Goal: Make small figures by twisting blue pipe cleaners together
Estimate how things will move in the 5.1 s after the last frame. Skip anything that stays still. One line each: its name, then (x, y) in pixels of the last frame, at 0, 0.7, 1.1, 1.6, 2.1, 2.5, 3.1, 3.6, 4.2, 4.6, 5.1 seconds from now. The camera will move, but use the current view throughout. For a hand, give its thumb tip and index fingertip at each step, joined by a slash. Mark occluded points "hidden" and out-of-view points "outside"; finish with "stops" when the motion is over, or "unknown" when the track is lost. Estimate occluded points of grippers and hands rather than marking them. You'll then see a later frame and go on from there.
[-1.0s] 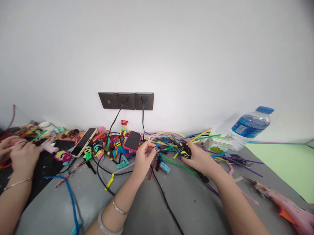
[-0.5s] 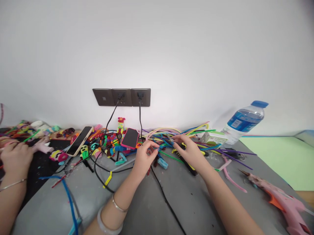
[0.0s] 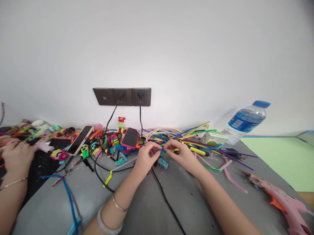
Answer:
light blue pipe cleaner figure: (163, 163) (163, 163) (163, 159) (162, 153) (162, 152) (161, 151) (159, 149) (153, 143) (153, 142) (154, 142) (156, 143)
short dark blue pipe cleaner piece: (163, 149) (167, 151) (165, 156) (165, 153) (165, 152) (164, 150) (162, 149) hidden hidden hidden hidden
short dark blue pipe cleaner piece: hidden hidden hidden hidden hidden hidden hidden (161, 158) (161, 158) (161, 156) (171, 141)
left hand: (159, 152)/(162, 150) (162, 166)/(162, 159) (162, 162)/(163, 158) (162, 155)/(161, 148) (163, 153)/(163, 148) (163, 150)/(164, 147) (161, 146)/(162, 146) (157, 145)/(154, 141) (154, 144)/(152, 139) (155, 144)/(152, 139) (158, 146)/(154, 142)
right hand: (166, 149)/(165, 150) (168, 153)/(169, 154) (167, 156)/(166, 158) (166, 152)/(167, 155) (164, 151)/(166, 154) (164, 151)/(165, 150) (164, 153)/(162, 147) (170, 152)/(168, 147) (167, 156)/(163, 155) (167, 157)/(163, 159) (174, 142)/(172, 142)

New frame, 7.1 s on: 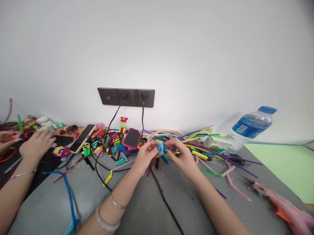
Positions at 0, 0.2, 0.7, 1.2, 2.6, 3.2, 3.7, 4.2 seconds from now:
light blue pipe cleaner figure: (160, 148) (160, 148) (162, 150) (163, 150) (166, 153) (162, 147) stops
short dark blue pipe cleaner piece: (164, 149) (164, 149) (165, 150) (165, 151) (169, 152) (171, 147) (167, 148) (164, 154)
left hand: (162, 146)/(161, 145) (161, 147)/(160, 145) (163, 148)/(162, 146) (165, 150)/(165, 147) (167, 154)/(161, 151) (164, 150)/(161, 146) (162, 149)/(161, 144) (166, 155)/(164, 150)
right hand: (167, 149)/(165, 146) (166, 149)/(164, 146) (164, 153)/(165, 148) (162, 156)/(163, 148) (167, 150)/(163, 146) (172, 144)/(172, 148) (169, 150)/(165, 148) (167, 150)/(166, 153)

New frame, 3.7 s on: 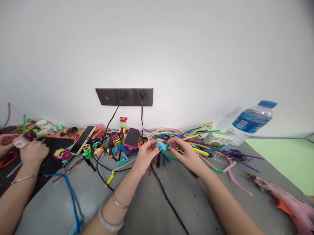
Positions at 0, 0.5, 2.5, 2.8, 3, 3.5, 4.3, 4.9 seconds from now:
short dark blue pipe cleaner piece: (167, 146) (165, 153) (163, 162) stops
pink hot glue gun: (286, 200) (286, 200) hidden (273, 167) (203, 145) (191, 151) stops
left hand: (162, 148)/(161, 142) (167, 153)/(165, 148) (161, 147)/(160, 142) (158, 144)/(156, 140) (157, 143)/(155, 140) (159, 144)/(157, 140) stops

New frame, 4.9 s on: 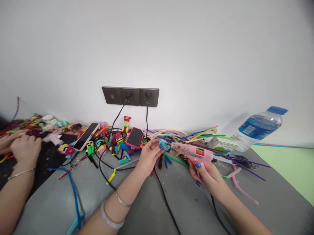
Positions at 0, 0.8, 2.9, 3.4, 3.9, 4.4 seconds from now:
pink hot glue gun: (195, 153) (194, 153) hidden hidden (298, 214) (298, 214)

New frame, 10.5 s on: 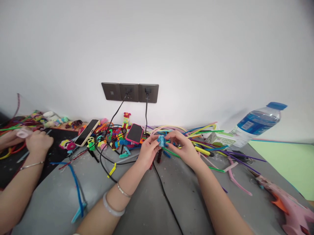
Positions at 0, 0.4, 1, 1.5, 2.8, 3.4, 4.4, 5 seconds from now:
right hand: (167, 142)/(166, 140) (168, 142)/(167, 139) (168, 142)/(167, 139) (167, 143)/(166, 140) (167, 143)/(166, 140) (168, 143)/(167, 137) (177, 142)/(174, 142) (176, 145)/(172, 144)

